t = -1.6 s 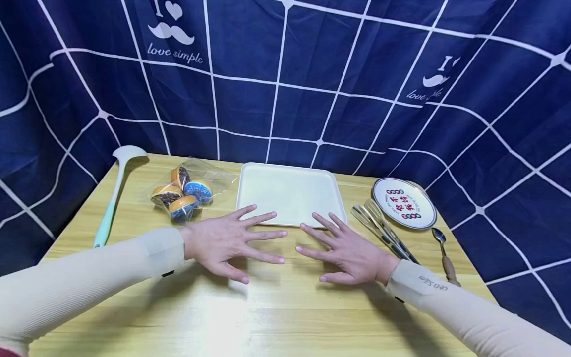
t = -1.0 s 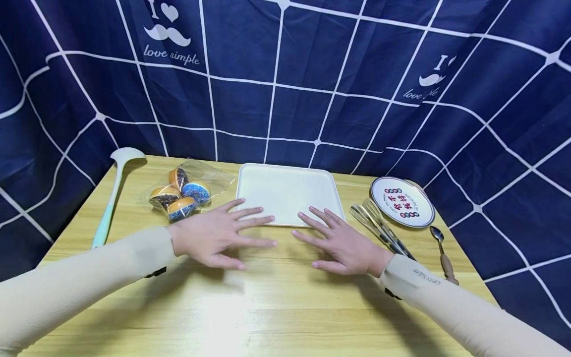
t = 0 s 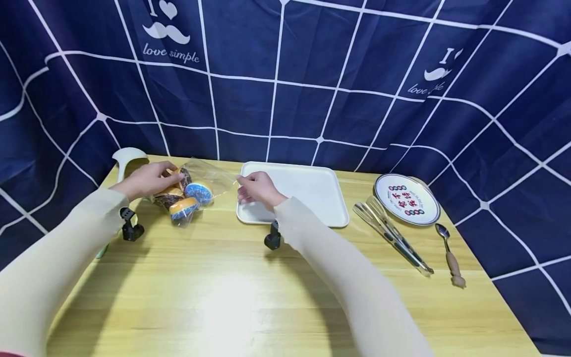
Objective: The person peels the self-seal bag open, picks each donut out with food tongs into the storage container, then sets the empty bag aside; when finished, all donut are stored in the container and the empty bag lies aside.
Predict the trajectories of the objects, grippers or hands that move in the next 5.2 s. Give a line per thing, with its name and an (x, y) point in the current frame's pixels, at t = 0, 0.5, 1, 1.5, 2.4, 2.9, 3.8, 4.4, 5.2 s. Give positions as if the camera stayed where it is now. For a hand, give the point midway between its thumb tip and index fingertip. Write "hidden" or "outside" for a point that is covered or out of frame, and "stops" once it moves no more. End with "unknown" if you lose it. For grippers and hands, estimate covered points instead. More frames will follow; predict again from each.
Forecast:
clear self-seal plastic bag: (194, 189) (193, 194) (192, 227) (229, 263) (269, 278) stops
blue frosted donut: (199, 193) (199, 199) (202, 229) (233, 264) (272, 282) stops
chocolate sprinkled donut: (183, 178) (187, 181) (191, 206) (226, 236) (270, 249) stops
chocolate sprinkled donut: (166, 199) (169, 202) (169, 228) (200, 255) (243, 263) stops
golden donut with dark icing: (183, 209) (182, 215) (179, 247) (206, 280) (242, 289) stops
left hand: (185, 173) (190, 178) (195, 205) (234, 234) (279, 247) (285, 235) stops
right hand: (245, 182) (244, 190) (252, 225) (289, 273) (327, 307) (325, 246) (304, 232) stops

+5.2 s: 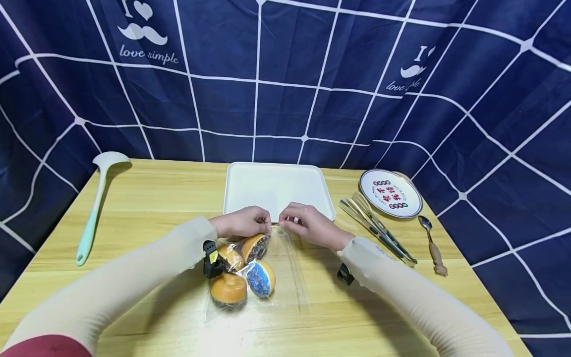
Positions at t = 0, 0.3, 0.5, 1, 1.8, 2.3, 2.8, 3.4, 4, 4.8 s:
left hand: (277, 232) (275, 232) (275, 232) (276, 232) (276, 231) (275, 229) (272, 244) stops
right hand: (289, 226) (296, 223) (301, 223) (300, 230) (310, 238) (310, 241) (309, 265) (318, 268) (318, 273) (326, 294)

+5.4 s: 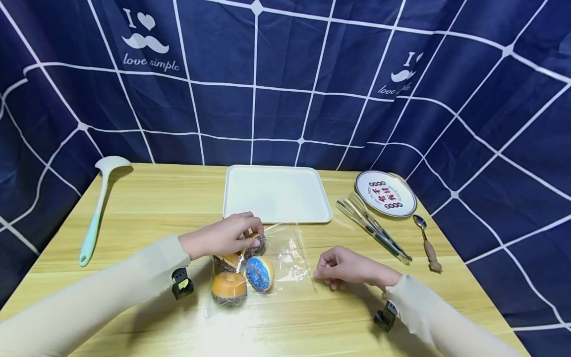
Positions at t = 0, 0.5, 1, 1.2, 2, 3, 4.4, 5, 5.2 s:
clear self-seal plastic bag: (260, 269) (258, 270) (259, 265) (259, 263) (261, 255) stops
metal food tongs: (373, 228) (373, 228) (373, 228) (373, 228) (373, 228) (367, 222) (339, 247) (320, 251) (316, 250)
blue frosted donut: (260, 273) (260, 273) (260, 271) (261, 267) (272, 259) stops
chocolate sprinkled donut: (228, 261) (228, 261) (232, 257) (233, 255) (233, 248) stops
golden donut with dark icing: (229, 288) (229, 288) (229, 281) (230, 278) (231, 271) stops
left hand: (269, 241) (267, 242) (268, 238) (269, 235) (269, 223) stops
right hand: (327, 279) (305, 261) (300, 259) (298, 256) (301, 255) (375, 221) (344, 248) (328, 253) (326, 254)

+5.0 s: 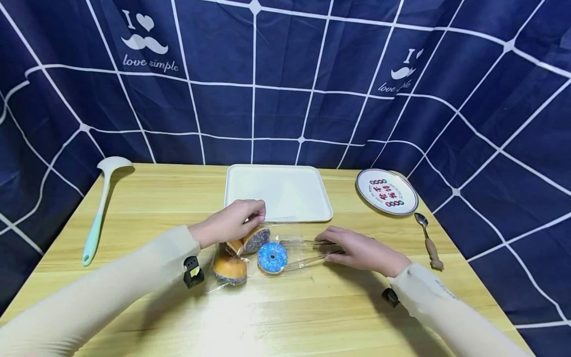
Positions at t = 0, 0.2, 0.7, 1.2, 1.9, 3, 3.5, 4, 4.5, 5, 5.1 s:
metal food tongs: (320, 250) (316, 249) (317, 249) (332, 247) (365, 219) (284, 183) (283, 185) (296, 180) (336, 203) (347, 237) (342, 239)
blue frosted donut: (273, 258) (271, 258) (270, 259) (282, 254) (319, 211) (251, 175) stops
right hand: (328, 251) (326, 252) (325, 251) (339, 249) (374, 222) (294, 186) (292, 187) (305, 181) (344, 204) (349, 239) (346, 241)

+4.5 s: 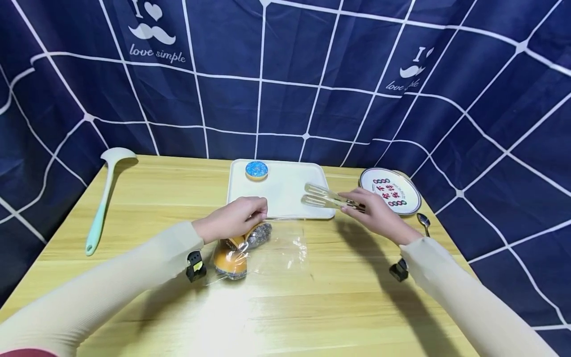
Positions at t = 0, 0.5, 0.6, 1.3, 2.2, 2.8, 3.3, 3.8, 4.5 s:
metal food tongs: (341, 201) (351, 235) (346, 237) (311, 234) (302, 234) (326, 241) (358, 228) (347, 197) (325, 187)
chocolate sprinkled donut: (259, 234) (259, 234) (259, 234) (259, 234) (259, 237) (282, 244) (314, 221) (313, 181) (297, 173)
right hand: (349, 202) (353, 237) (350, 239) (316, 234) (311, 236) (336, 243) (370, 231) (358, 202) (335, 190)

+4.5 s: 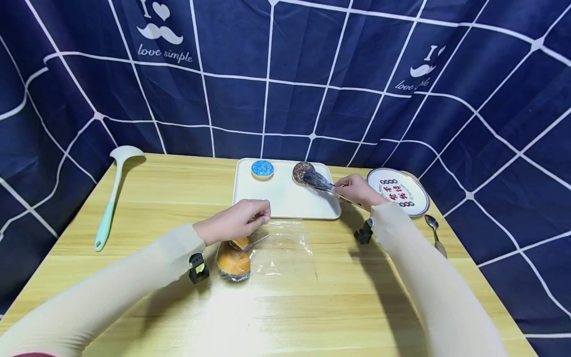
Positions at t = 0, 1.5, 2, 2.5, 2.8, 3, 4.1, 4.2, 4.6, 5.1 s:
metal food tongs: (331, 187) (332, 180) (350, 195) (355, 235) (342, 240) (327, 241) (287, 242) (285, 242) (287, 241) (304, 247)
chocolate sprinkled donut: (239, 243) (239, 243) (239, 243) (239, 243) (239, 243) (239, 243) (239, 243) (239, 243) (241, 244) (255, 242)
right hand: (341, 191) (344, 186) (360, 197) (358, 237) (345, 242) (331, 244) (292, 249) (290, 248) (293, 247) (313, 250)

